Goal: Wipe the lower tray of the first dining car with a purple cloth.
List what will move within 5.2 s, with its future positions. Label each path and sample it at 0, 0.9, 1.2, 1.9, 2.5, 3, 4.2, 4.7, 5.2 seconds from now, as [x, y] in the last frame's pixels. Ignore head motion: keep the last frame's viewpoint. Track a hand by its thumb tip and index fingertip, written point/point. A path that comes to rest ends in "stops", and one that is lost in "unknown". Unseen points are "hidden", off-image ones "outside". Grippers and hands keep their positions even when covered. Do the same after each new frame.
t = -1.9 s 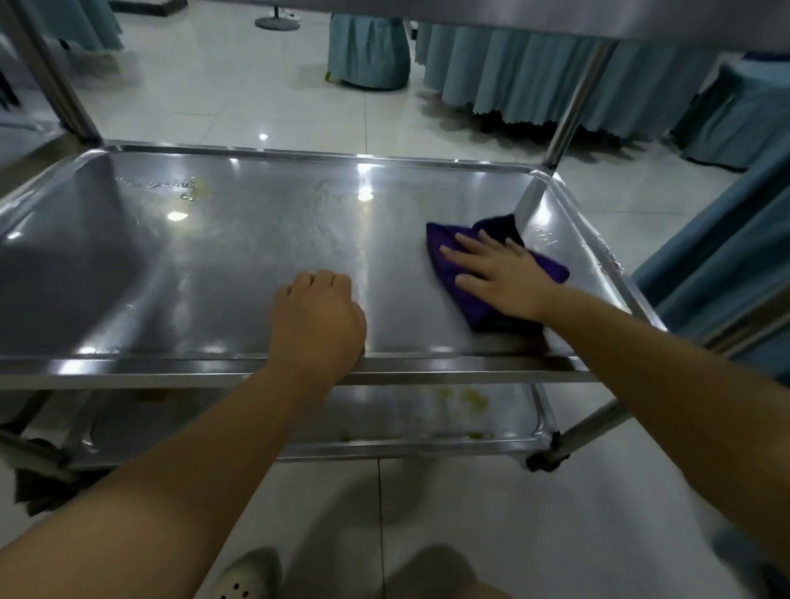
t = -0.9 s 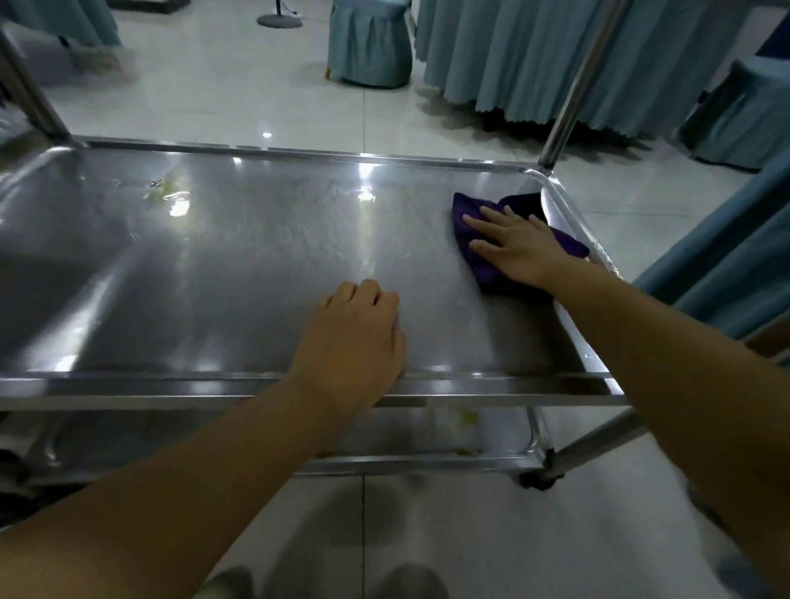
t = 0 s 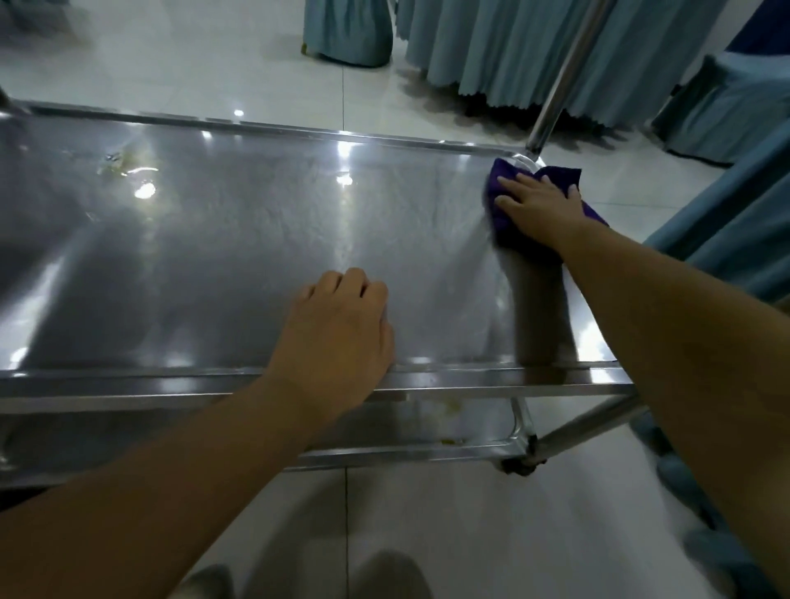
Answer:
purple cloth: [538, 207] [549, 230] [524, 234] [563, 245] [291, 276] [569, 276] [595, 338] [313, 354] [623, 371]
left hand: [381, 320]/[371, 313] [380, 315]/[370, 318] [373, 312]/[366, 308] [318, 294]/[334, 278] [236, 415]/[191, 374] [220, 409]/[182, 347] [225, 406]/[183, 371] [227, 399]/[182, 386] [226, 403]/[188, 391]
right hand: [503, 205]/[499, 183] [532, 225]/[548, 201] [475, 222]/[488, 194] [518, 241]/[524, 214] [220, 286]/[227, 240] [522, 265]/[532, 234] [545, 346]/[546, 297] [267, 421]/[252, 356] [574, 413]/[585, 348]

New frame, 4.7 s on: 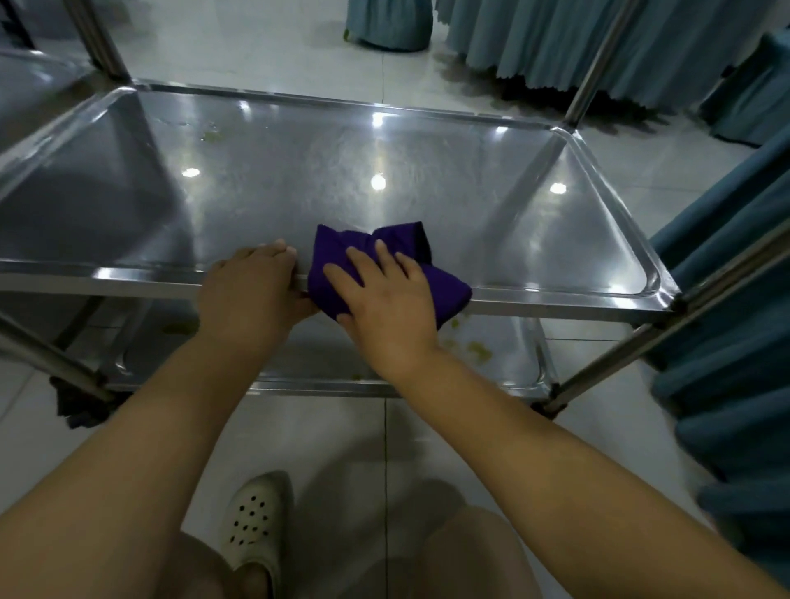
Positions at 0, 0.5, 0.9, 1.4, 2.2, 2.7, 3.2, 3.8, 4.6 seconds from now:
purple cloth: [383, 272] [634, 293] [554, 295] [267, 274] [201, 277] [143, 251] [76, 213] [201, 203] [327, 189]
left hand: [324, 295]/[294, 282] [321, 300]/[296, 287] [317, 296]/[289, 271] outside/[14, 293] outside outside outside outside [15, 297]/[13, 251]
right hand: [346, 321]/[337, 271] [591, 328]/[603, 276] [503, 328]/[515, 282] [223, 326]/[234, 281] [155, 290]/[189, 241] [89, 240]/[113, 204] [23, 219]/[33, 178] [148, 196]/[171, 162] [285, 184]/[304, 160]

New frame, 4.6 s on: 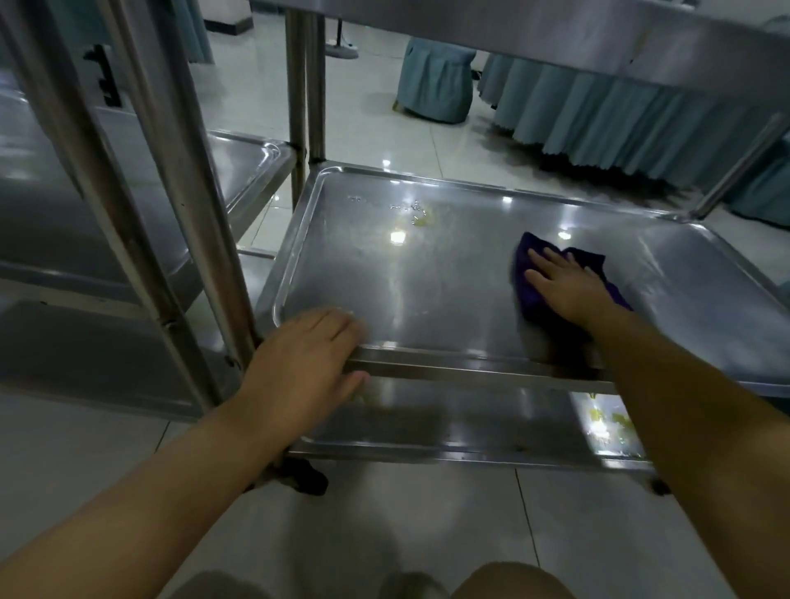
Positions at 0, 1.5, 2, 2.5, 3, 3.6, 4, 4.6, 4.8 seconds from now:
purple cloth: [565, 282] [562, 273] [550, 265] [679, 309] [526, 314] [719, 375] [521, 361] [656, 379] [720, 383]
left hand: [352, 382]/[351, 339] [461, 336]/[437, 319] [461, 335]/[437, 318] [463, 333]/[436, 323] [456, 331]/[433, 327] [439, 325]/[428, 333] [407, 350]/[401, 356] [466, 386]/[471, 373] [515, 373]/[517, 367]
right hand: [527, 276]/[529, 252] [525, 264]/[526, 243] [519, 258]/[516, 236] [639, 297]/[648, 274] [495, 317]/[485, 282] [682, 355]/[684, 334] [471, 387]/[475, 350] [620, 404]/[628, 364] [680, 407]/[688, 368]

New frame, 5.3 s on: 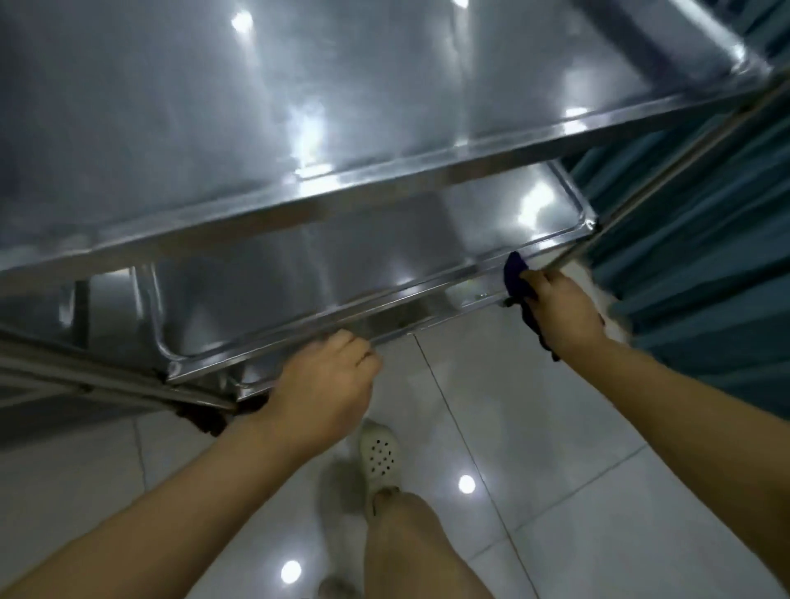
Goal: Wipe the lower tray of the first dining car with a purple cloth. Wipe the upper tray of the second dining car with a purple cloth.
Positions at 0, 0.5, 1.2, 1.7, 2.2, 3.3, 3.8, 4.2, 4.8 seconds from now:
purple cloth: [523, 296] outside outside outside outside outside outside outside outside
left hand: [356, 377]/[363, 373] outside outside outside outside outside outside outside outside
right hand: [535, 306]/[526, 277] outside outside outside outside outside outside outside outside

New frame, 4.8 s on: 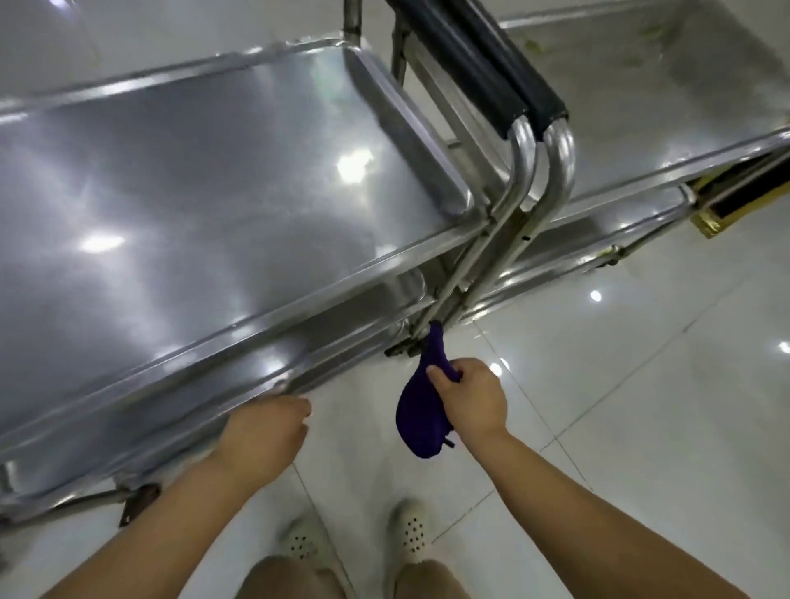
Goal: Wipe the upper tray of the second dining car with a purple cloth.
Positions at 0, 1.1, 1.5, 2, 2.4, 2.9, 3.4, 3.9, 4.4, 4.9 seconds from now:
purple cloth: [425, 398] [374, 277] [359, 266] [407, 306] [356, 339] [371, 330] [387, 276] [319, 307] [369, 270] [364, 330]
left hand: [288, 448]/[292, 438] [322, 360]/[297, 331] [322, 359]/[292, 335] [322, 361]/[291, 337] [322, 363]/[294, 341] [322, 364]/[295, 340] [274, 385]/[235, 359] [271, 389]/[232, 360] [270, 389]/[234, 362] [270, 393]/[238, 367]
right hand: [430, 365]/[441, 385] [344, 274]/[350, 252] [328, 267]/[331, 246] [384, 307]/[391, 281] [330, 352]/[339, 334] [349, 334]/[355, 325] [356, 276]/[372, 248] [291, 321]/[289, 287] [338, 271]/[352, 244] [339, 359]/[341, 329]

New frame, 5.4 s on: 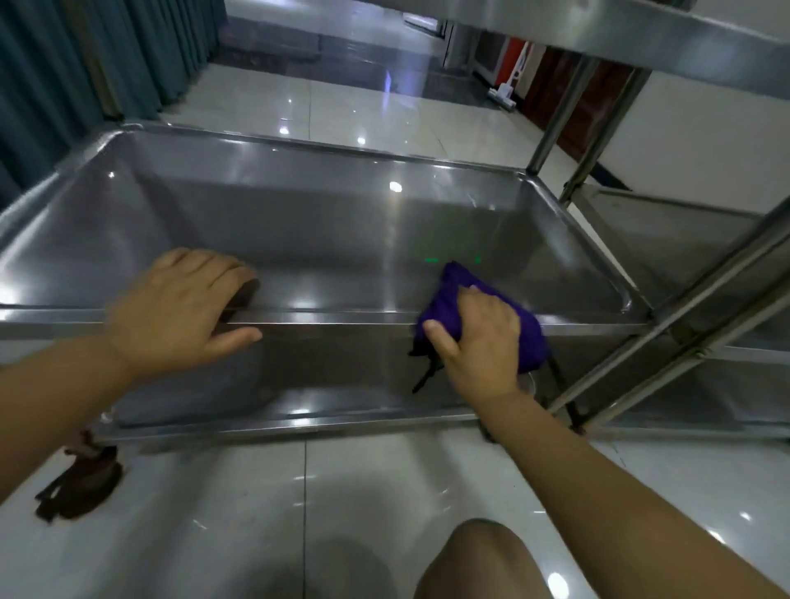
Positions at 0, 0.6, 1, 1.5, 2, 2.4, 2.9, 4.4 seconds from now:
purple cloth: [476, 321] [429, 296] [404, 273] [368, 270] [267, 290] [348, 282] [171, 299] [126, 171]
left hand: [268, 324]/[238, 279] [165, 311]/[159, 252] [159, 319]/[157, 261] [153, 319]/[147, 260] [144, 324]/[151, 255] [65, 329]/[79, 272] outside outside
right hand: [430, 318]/[457, 317] [381, 279]/[411, 263] [357, 248]/[398, 243] [323, 250]/[361, 238] [205, 280]/[239, 251] [297, 272]/[329, 240] [98, 356]/[116, 276] [60, 164]/[110, 155]

